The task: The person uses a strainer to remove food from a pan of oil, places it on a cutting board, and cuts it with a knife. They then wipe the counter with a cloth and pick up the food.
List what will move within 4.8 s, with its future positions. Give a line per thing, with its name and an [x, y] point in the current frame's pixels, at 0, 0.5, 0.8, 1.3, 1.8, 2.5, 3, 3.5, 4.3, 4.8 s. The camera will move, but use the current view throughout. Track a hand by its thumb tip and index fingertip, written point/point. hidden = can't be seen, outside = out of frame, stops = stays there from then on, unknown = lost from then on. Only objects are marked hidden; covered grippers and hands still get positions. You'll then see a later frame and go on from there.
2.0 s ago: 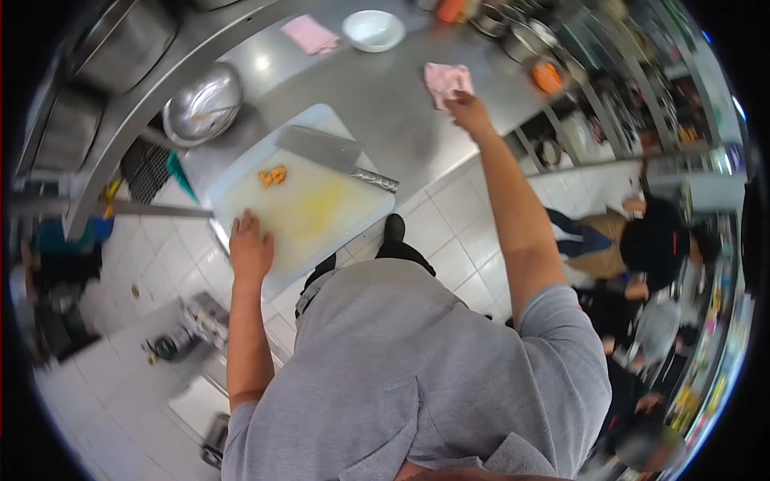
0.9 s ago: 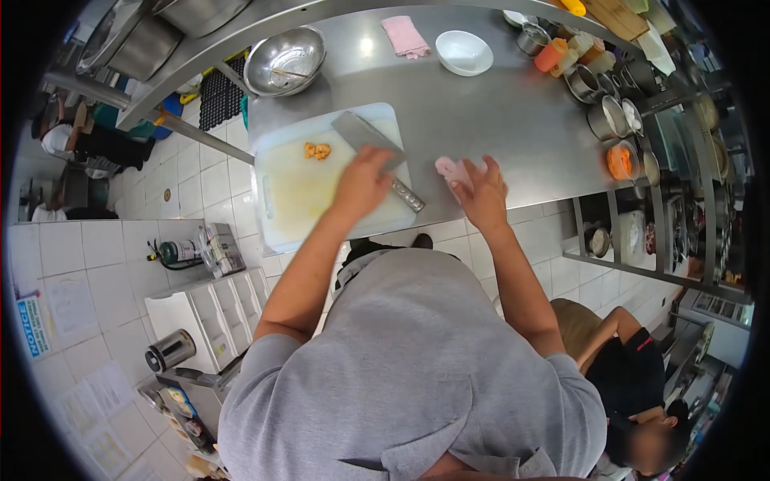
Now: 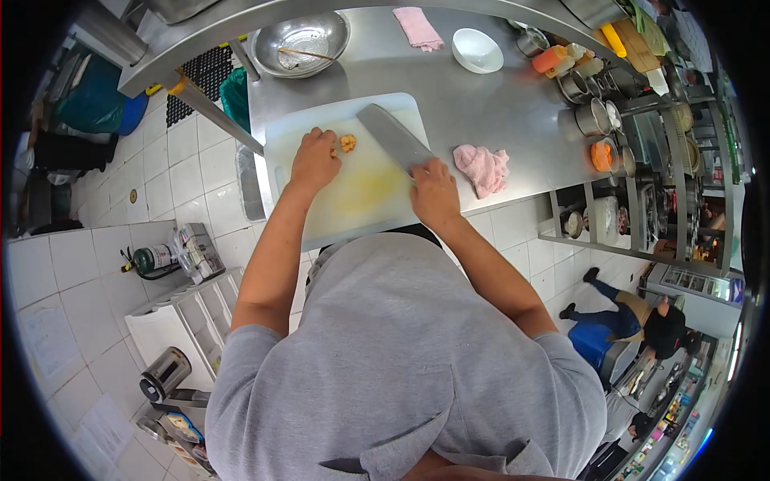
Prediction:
steel cleaver: [398, 139] [398, 129] [398, 129] [398, 129] [398, 129] [392, 134] [404, 155] [390, 167] [389, 120] [394, 131]
round fried food piece: [348, 143] [344, 139] [365, 132] [435, 382] [417, 403] [360, 148] [367, 157] [369, 161] [359, 174] [359, 174]
round fried food piece: [326, 158] [318, 176] [319, 176] [318, 175] [318, 175] [330, 159] stops
left hand: [331, 159]/[333, 143] [318, 185]/[314, 167] [321, 188]/[313, 164] [320, 187]/[312, 164] [320, 186]/[313, 163] [334, 163]/[334, 144] [362, 167]/[362, 155] [366, 170]/[364, 159] [337, 181]/[334, 162] [328, 175]/[318, 160]
right hand: [415, 186]/[413, 162] [347, 146]/[348, 133] [385, 131]/[349, 109] [512, 370]/[354, 338] [501, 384]/[334, 358] [400, 171]/[402, 144] [425, 193]/[430, 186] [423, 205]/[423, 196] [416, 153]/[415, 143] [376, 155]/[378, 151]

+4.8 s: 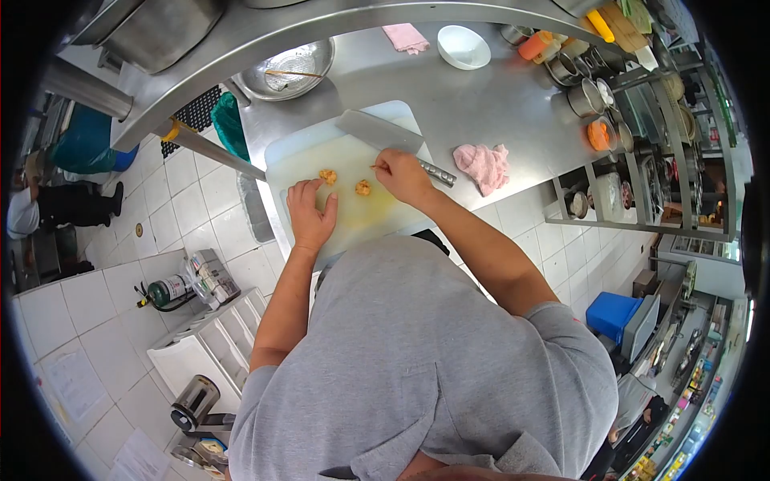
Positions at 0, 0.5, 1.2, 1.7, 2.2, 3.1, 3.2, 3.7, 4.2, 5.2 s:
small fried food slice: [373, 167] [585, 470] hidden hidden hidden hidden hidden hidden hidden hidden
right hand: [378, 168]/[380, 164] [586, 421]/[604, 426] [484, 156]/[495, 150] [481, 164]/[495, 143] [474, 162]/[498, 147] stops

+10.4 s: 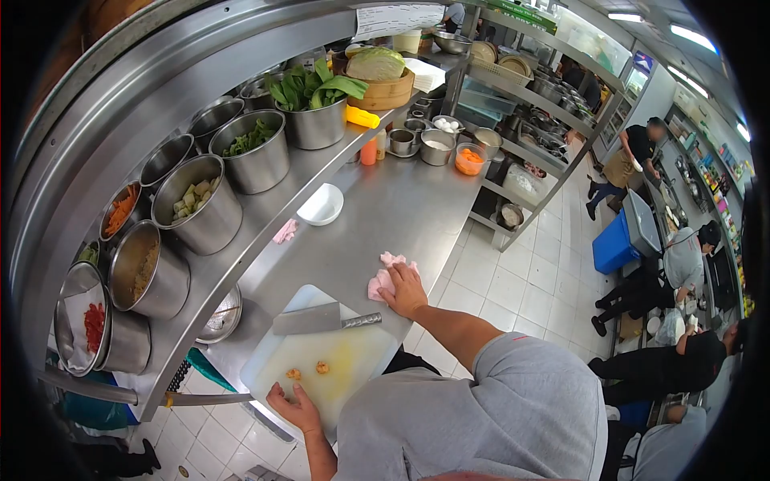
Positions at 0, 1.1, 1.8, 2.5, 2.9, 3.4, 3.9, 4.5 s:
crumpled pink cloth: [386, 278] [386, 278] [378, 281] [361, 304] stops
steel cleaver: [320, 319] [320, 319] [320, 319] [313, 321] [316, 331] [331, 341] [334, 357] [299, 328]
left hand: [296, 388]/[277, 384] [297, 388]/[279, 383] [294, 386]/[280, 383] [300, 379]/[284, 368] [305, 381]/[292, 370] [324, 363]/[314, 360] [323, 365]/[317, 360] [313, 379]/[306, 372]
right hand: [382, 291]/[390, 266] [383, 290]/[390, 265] [381, 287]/[383, 263] [354, 333]/[342, 320] [358, 338]/[348, 324] [374, 349]/[372, 340] [382, 357]/[382, 351] [344, 334]/[339, 325]

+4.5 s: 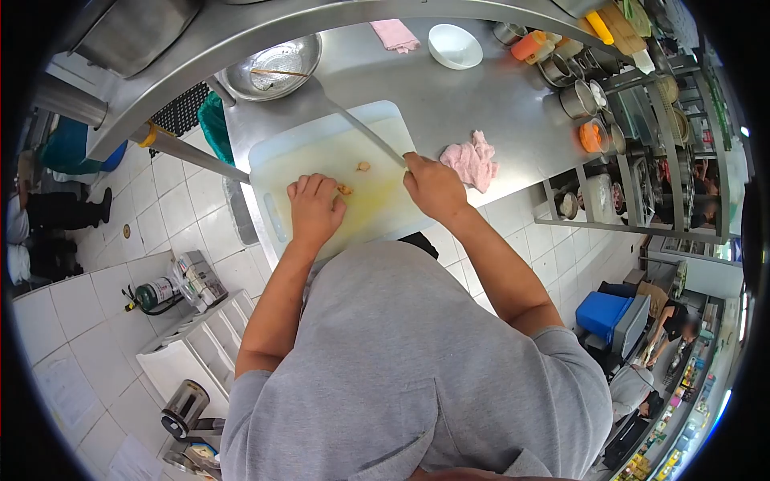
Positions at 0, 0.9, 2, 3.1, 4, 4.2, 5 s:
crumpled pink cloth: [470, 161] [470, 161] [470, 161] hidden [478, 159] [490, 161] [500, 156]
small fried food slice: [363, 166] [362, 164] [380, 188] outside hidden hidden hidden
left hand: [336, 199]/[335, 188] [308, 202]/[298, 185] [308, 202]/[300, 190] [307, 205]/[301, 192] [309, 208]/[303, 188] [306, 209]/[299, 190] [309, 204]/[295, 183]
right hand: [409, 176]/[409, 163] [364, 169]/[365, 165] [381, 218]/[375, 173] [589, 207]/[544, 171] [471, 172]/[483, 164] [483, 172]/[489, 159] [481, 172]/[500, 161]

